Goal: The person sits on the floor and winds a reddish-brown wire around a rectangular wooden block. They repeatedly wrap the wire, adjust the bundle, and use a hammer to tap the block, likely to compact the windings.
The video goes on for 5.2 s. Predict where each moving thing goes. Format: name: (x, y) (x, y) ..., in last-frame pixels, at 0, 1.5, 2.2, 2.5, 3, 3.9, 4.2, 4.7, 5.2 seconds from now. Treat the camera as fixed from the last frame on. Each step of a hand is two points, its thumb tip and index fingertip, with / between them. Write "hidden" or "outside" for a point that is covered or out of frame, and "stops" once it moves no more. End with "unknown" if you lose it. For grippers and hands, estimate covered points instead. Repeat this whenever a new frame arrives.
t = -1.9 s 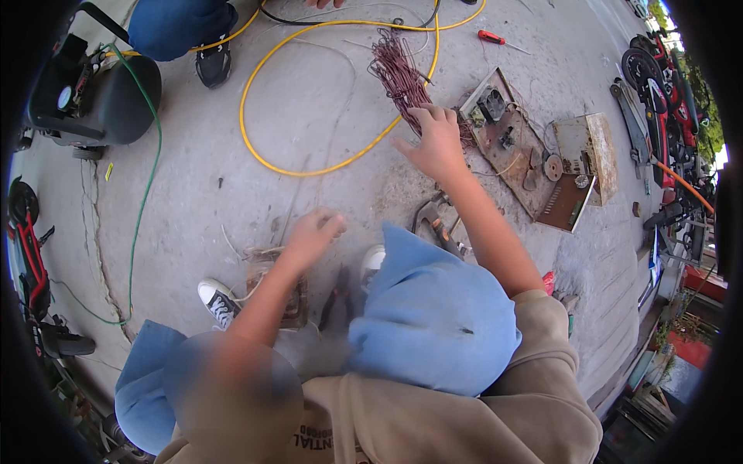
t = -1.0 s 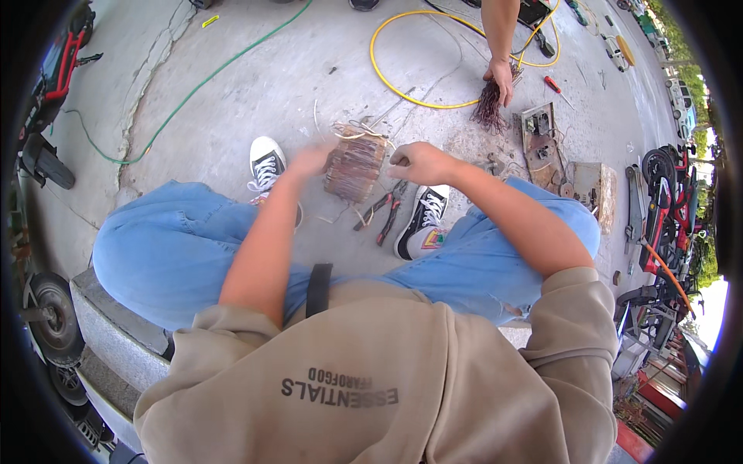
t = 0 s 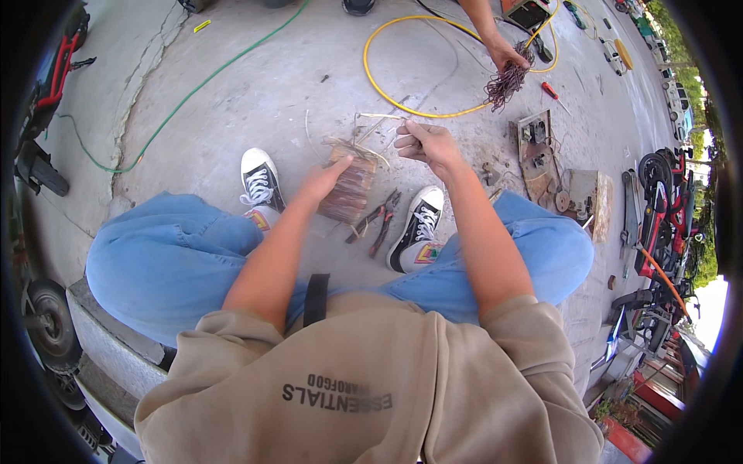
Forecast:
reddish-brown wire coil on rectangular block: (349, 187) (352, 177) (355, 170) (358, 171) (361, 172) (359, 177) (360, 173) (360, 163) (363, 151)
left hand: (351, 159)/(342, 173) (365, 210)/(353, 177) (367, 198)/(345, 165) (363, 191)/(334, 161) (354, 187)/(347, 182) (359, 164)/(321, 147) (357, 152)/(334, 141) (362, 136)/(323, 131) (358, 113)/(320, 114)
right hand: (411, 120)/(401, 131) (362, 183)/(364, 169) (444, 121)/(447, 131) (415, 148)/(428, 165) (458, 115)/(472, 137) (426, 126)/(408, 136) (374, 184)/(379, 166) (383, 162)/(391, 161) (433, 139)/(425, 144)

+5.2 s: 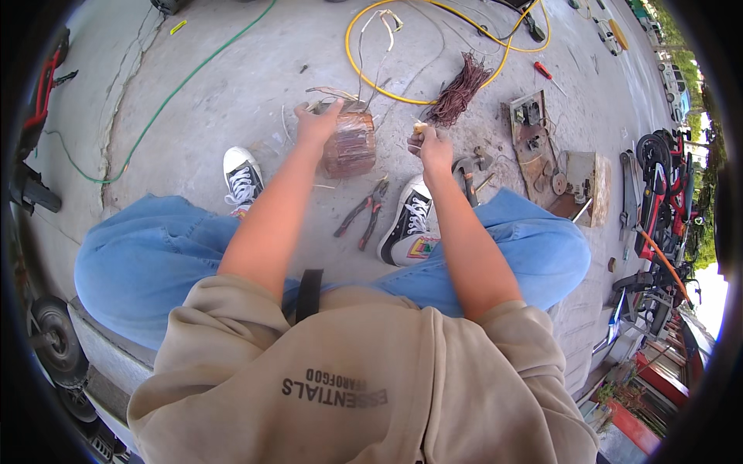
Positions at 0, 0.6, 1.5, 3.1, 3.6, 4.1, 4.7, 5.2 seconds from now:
reddish-brown wire coil on rectangular block: (348, 142) (347, 138) (346, 136) (329, 160) (331, 175) stops
left hand: (341, 103)/(303, 106) (339, 106)/(300, 103) (344, 115)/(309, 110) (311, 134)/(313, 144) (317, 165)/(303, 156) (303, 161)/(307, 154) (312, 177)/(307, 167) (324, 209)/(325, 203)
right hand: (421, 125)/(413, 130) (369, 147)/(371, 128) (381, 129)/(385, 129) (392, 143)/(401, 145) (367, 176)/(373, 170) (346, 200)/(347, 195) (377, 200)/(381, 190) (370, 177)/(373, 178)

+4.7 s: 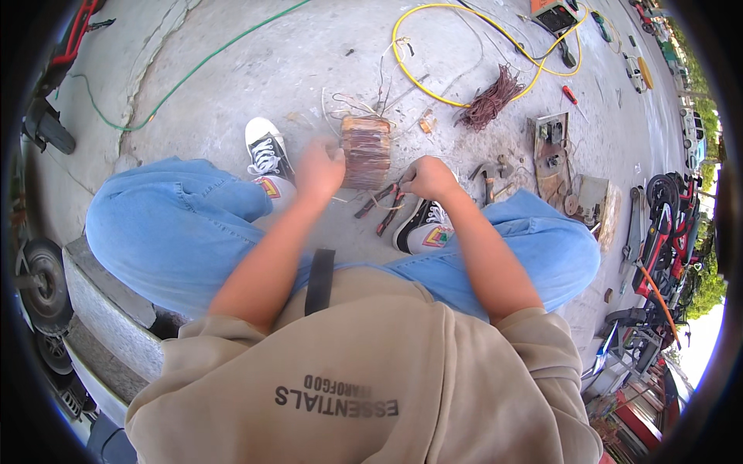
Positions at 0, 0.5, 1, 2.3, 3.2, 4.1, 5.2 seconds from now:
reddish-brown wire coil on rectangular block: (366, 152) (366, 152) (363, 154) (381, 127) (364, 138) (351, 160) (369, 159)
left hand: (344, 154)/(339, 144) (351, 187)/(353, 181) (349, 183)/(351, 175) (374, 144)/(375, 128) (362, 149)/(347, 137) (329, 135)/(328, 141) (373, 156)/(353, 152)
right hand: (402, 187)/(406, 179) (398, 164)/(400, 166) (385, 130)/(385, 113) (406, 130)/(399, 137) (413, 130)/(411, 119) (424, 136)/(419, 134) (381, 173)/(382, 148)

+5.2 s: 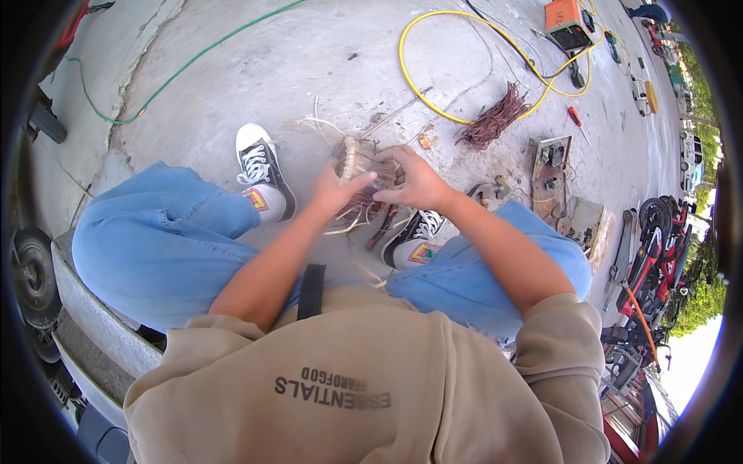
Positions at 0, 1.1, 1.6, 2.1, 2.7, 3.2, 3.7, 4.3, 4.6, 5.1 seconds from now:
reddish-brown wire coil on rectangular block: (365, 176) (349, 177) stops
left hand: (369, 173)/(349, 164) (343, 147)/(331, 158) (343, 162)/(344, 152) (302, 136)/(294, 129) (383, 184)/(384, 183) (382, 201)/(381, 193) (334, 168)/(319, 173) (327, 143)/(321, 152) (333, 153)/(327, 156) (269, 121)/(268, 133)
right hand: (376, 193)/(379, 166) (367, 193)/(373, 187) (383, 164)/(384, 179) (398, 188)/(403, 181) (427, 180)/(437, 180) (400, 209)/(400, 219) (402, 217)/(394, 210) (386, 182)/(392, 176) (393, 164)/(395, 163) (394, 180)/(394, 177)

